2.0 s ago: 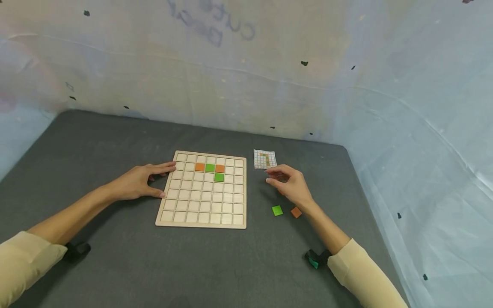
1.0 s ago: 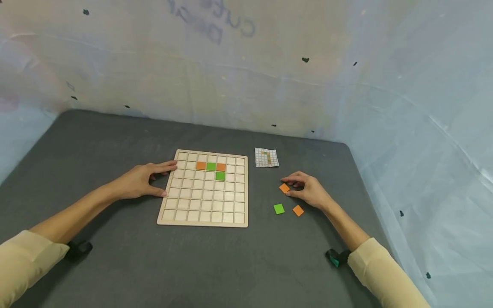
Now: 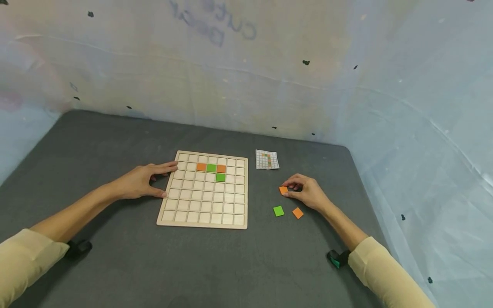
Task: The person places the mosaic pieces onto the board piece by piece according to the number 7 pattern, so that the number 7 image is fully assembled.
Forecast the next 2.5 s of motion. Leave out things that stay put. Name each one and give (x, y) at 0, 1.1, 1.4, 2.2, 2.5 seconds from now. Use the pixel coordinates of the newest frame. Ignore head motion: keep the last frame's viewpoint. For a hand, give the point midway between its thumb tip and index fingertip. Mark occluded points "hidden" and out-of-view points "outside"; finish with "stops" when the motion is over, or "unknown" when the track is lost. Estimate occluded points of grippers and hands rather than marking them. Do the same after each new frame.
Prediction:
orange square mosaic tile: (283, 190) (283, 185) (285, 181) (260, 177) (251, 178)
right hand: (280, 191) (281, 187) (281, 184) (257, 178) (248, 179)

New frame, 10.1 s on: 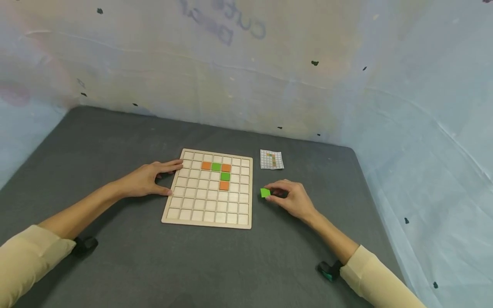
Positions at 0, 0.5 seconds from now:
green square mosaic tile: (265, 192) (244, 191)
right hand: (262, 195) (241, 193)

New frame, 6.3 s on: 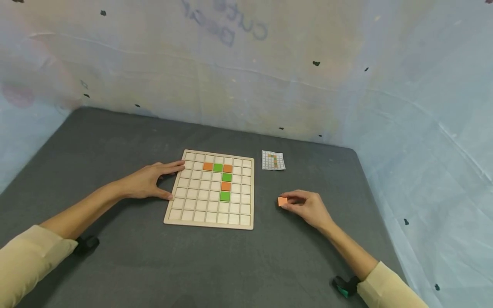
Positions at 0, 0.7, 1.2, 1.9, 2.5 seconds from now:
orange square mosaic tile: (283, 201) (251, 199) (231, 204) (225, 206) (224, 207)
right hand: (279, 203) (248, 201) (227, 206) (221, 209) (221, 209)

